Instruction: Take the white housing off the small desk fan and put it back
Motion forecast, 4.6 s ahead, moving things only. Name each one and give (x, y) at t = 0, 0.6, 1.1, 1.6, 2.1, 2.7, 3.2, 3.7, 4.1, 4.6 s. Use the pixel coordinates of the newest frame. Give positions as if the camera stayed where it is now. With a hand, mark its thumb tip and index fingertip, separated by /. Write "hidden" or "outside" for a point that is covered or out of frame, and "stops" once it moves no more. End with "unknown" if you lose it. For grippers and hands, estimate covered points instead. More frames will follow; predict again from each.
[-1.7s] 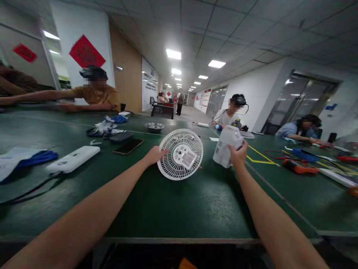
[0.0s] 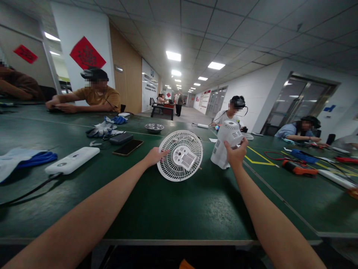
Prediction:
white vented dome motor cover: hidden (205, 151) (204, 155) (204, 159) (204, 159) (204, 159) hidden hidden hidden hidden
right hand: (225, 142)/(243, 135) (201, 156)/(207, 147) (200, 158)/(205, 159) (223, 144)/(236, 137) (218, 150)/(230, 146) (222, 148)/(236, 141) (200, 157)/(204, 148) stops

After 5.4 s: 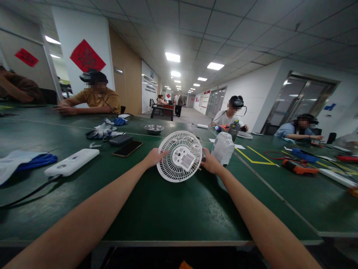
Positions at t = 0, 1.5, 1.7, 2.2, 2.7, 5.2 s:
white desk fan grille with motor: (180, 156) (180, 156) (179, 156) (180, 156) (180, 157) (189, 157)
left hand: (170, 152)/(168, 155) (170, 152)/(168, 155) (169, 151)/(168, 155) (170, 151)/(169, 155) (170, 151)/(169, 155) (166, 141)/(168, 150)
right hand: (197, 161)/(201, 149) (197, 161)/(202, 148) (197, 160)/(202, 148) (201, 153)/(204, 145) (191, 154)/(189, 155) (198, 146)/(199, 143)

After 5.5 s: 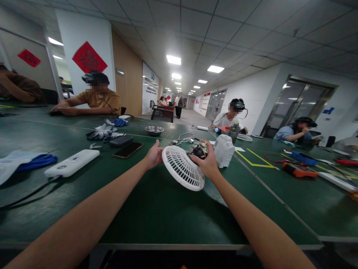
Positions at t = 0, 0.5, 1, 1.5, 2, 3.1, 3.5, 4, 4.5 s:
white desk fan grille with motor: (184, 167) (181, 173) (178, 173) (178, 174) (178, 175) (177, 177) (177, 178) (177, 181) (176, 181)
white vented dome motor cover: hidden hidden (200, 154) (201, 150) (204, 148) (188, 156) stops
left hand: (160, 139)/(171, 152) (172, 154)/(171, 160) (171, 154)/(168, 159) (169, 154)/(166, 157) (176, 159)/(180, 156) (177, 157)/(181, 156) (180, 164)/(180, 156) stops
right hand: (192, 155)/(201, 141) (191, 157)/(194, 142) (199, 158)/(206, 147) (210, 148)/(206, 149) (213, 148)/(204, 148) (192, 166)/(193, 144) (191, 166)/(191, 148) (190, 166)/(191, 152) (189, 166)/(191, 155)

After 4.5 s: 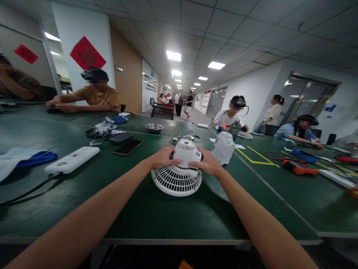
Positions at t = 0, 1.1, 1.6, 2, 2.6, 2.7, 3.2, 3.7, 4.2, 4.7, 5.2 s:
white desk fan grille with motor: (177, 178) (177, 177) (177, 177) (177, 177) (180, 171) stops
left hand: (182, 161)/(182, 154) (182, 162)/(182, 155) (182, 163)/(184, 154) (181, 164)/(182, 154) (177, 159)/(181, 146) (177, 161)/(181, 140) (182, 169)/(186, 140) (182, 168)/(185, 142) (181, 170)/(184, 141) (179, 174)/(185, 141) (182, 174)/(185, 142)
right hand: (190, 163)/(191, 152) (190, 162)/(191, 152) (190, 165)/(190, 148) (190, 165)/(190, 149) (191, 163)/(193, 140) (190, 163)/(191, 142) (192, 167)/(189, 144) (194, 169)/(189, 144) stops

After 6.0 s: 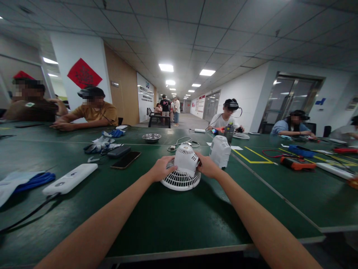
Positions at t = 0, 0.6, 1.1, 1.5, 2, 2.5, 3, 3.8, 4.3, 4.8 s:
white desk fan grille with motor: (181, 176) (181, 176) (181, 175) (181, 175) (181, 175) (181, 175) (180, 175) (178, 160) (178, 163) (178, 166)
white vented dome motor cover: (186, 159) (186, 160) (186, 159) (187, 160) (186, 159) (186, 160) (186, 158) (192, 162) (196, 158) (200, 155)
left hand: (178, 167)/(177, 157) (178, 167)/(176, 157) (177, 167)/(176, 157) (177, 166)/(176, 157) (177, 166)/(176, 157) (177, 166)/(176, 157) (175, 164)/(174, 157) (164, 151)/(167, 154) (168, 155)/(167, 157) (169, 156)/(168, 158)
right hand: (198, 168)/(192, 153) (198, 168)/(192, 153) (198, 168)/(192, 154) (198, 168)/(192, 154) (198, 168)/(192, 155) (198, 168)/(192, 155) (189, 173)/(193, 147) (194, 155)/(185, 161) unknown

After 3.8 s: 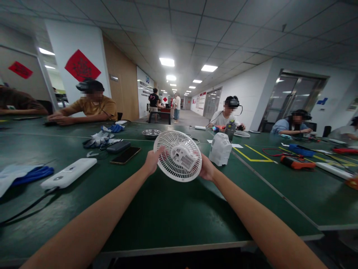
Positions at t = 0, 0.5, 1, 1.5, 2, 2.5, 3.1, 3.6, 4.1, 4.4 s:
white desk fan grille with motor: (178, 156) (178, 159) (178, 162) (170, 158) stops
tall white fan base housing: (220, 149) (220, 149) (220, 149) (220, 149) (221, 148) (221, 148) (220, 148) (220, 148) (222, 143) (218, 134)
white vented dome motor cover: (192, 158) (196, 155) (200, 152) (202, 156) stops
left hand: (164, 147)/(167, 150) (168, 151)/(167, 154) (169, 152)/(168, 154) (163, 152)/(161, 155) stops

